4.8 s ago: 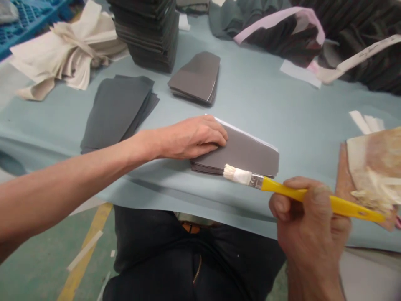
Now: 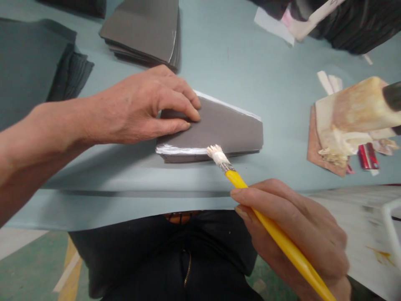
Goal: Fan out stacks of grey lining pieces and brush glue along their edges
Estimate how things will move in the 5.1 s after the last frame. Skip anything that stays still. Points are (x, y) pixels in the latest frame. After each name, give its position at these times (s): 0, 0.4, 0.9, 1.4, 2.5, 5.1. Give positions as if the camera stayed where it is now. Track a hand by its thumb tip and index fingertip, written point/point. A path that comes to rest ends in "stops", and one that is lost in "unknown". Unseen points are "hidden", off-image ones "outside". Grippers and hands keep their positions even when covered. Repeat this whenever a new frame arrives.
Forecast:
yellow-handled glue brush: (260, 216) (281, 214) (302, 208) (319, 204) (342, 214) hidden
reddish-brown leather piece with grey back: (28, 65) (28, 65) (28, 65) (28, 65) (28, 65) outside
left hand: (195, 127)/(199, 126) (195, 126)/(199, 122) (190, 124)/(200, 118) (185, 124)/(207, 116) (189, 121)/(194, 120) outside
right hand: (241, 201)/(232, 198) (260, 196)/(254, 192) (276, 189)/(272, 185) (290, 187)/(290, 182) (311, 191)/(310, 190) unknown

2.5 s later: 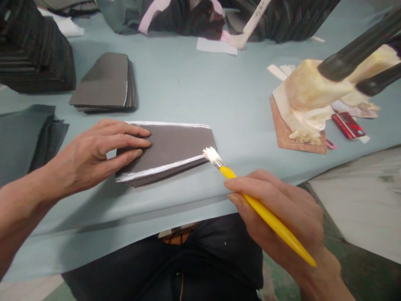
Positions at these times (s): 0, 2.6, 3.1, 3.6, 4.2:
reddish-brown leather piece with grey back: (20, 142) outside outside hidden hidden
left hand: (138, 151)/(149, 147) outside outside unknown

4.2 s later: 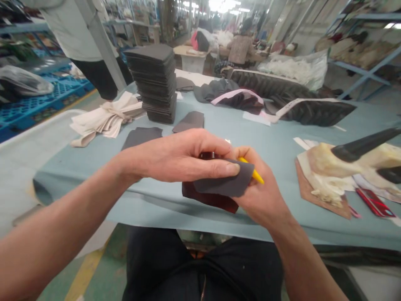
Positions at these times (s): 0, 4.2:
yellow-handled glue brush: (249, 168) (267, 164)
reddish-brown leather piece with grey back: (216, 186) (230, 163)
left hand: (243, 171)/(224, 185) (201, 164)/(194, 166)
right hand: (209, 182)/(229, 166) (250, 164)/(254, 158)

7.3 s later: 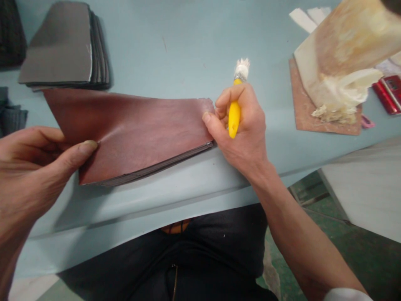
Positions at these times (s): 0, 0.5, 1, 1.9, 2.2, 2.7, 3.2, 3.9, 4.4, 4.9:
yellow-handled glue brush: (237, 96) (237, 96) (240, 96) (203, 116) (195, 118) (191, 120) (190, 119) (197, 115) (189, 156) (192, 146)
reddish-brown leather piece with grey back: (138, 134) (139, 134) (141, 135) (141, 134) (138, 135) (141, 139) (142, 140) (137, 140) (147, 137) (151, 136)
right hand: (206, 116)/(219, 111) (206, 115)/(220, 111) (205, 119)/(218, 110) (157, 158)/(168, 151) (153, 158)/(165, 151) (152, 158)/(161, 149) (155, 157)/(160, 150) (158, 153)/(162, 143) (145, 184)/(149, 183) (160, 175)/(161, 171)

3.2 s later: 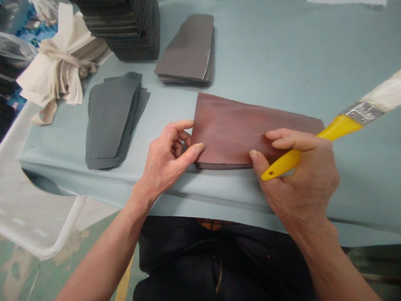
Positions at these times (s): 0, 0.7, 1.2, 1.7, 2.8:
yellow-handled glue brush: (337, 128) (334, 126) (307, 162) (293, 153) (281, 157)
left hand: (201, 147)/(194, 126) (229, 179)/(238, 144) (232, 180)/(241, 148) (236, 180)/(237, 148) (238, 155)/(233, 118)
right hand: (251, 152)/(270, 148) (254, 149)/(269, 141) (243, 173)/(251, 173) (246, 169)/(252, 166) (259, 171)/(251, 167)

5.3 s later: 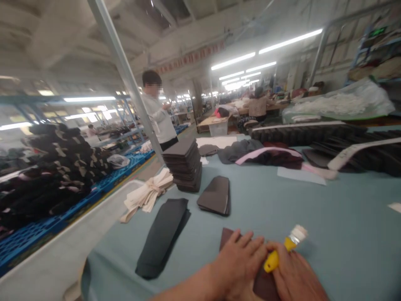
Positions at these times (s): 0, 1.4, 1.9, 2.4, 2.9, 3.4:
yellow-handled glue brush: (286, 247) (351, 269) outside outside (364, 294) (356, 271)
reddish-brown leather piece with grey back: (254, 259) (267, 267) (276, 274) (272, 269) (276, 269) (272, 266)
left hand: (273, 290)/(270, 244) (263, 289)/(248, 230) (263, 275)/(258, 237) outside/(285, 257) outside/(281, 250) (285, 260)/(267, 225)
right hand: (280, 260)/(269, 252) (322, 264)/(320, 255) (335, 292)/(345, 291) (328, 294)/(339, 291) (328, 288)/(341, 283) (322, 266)/(331, 259)

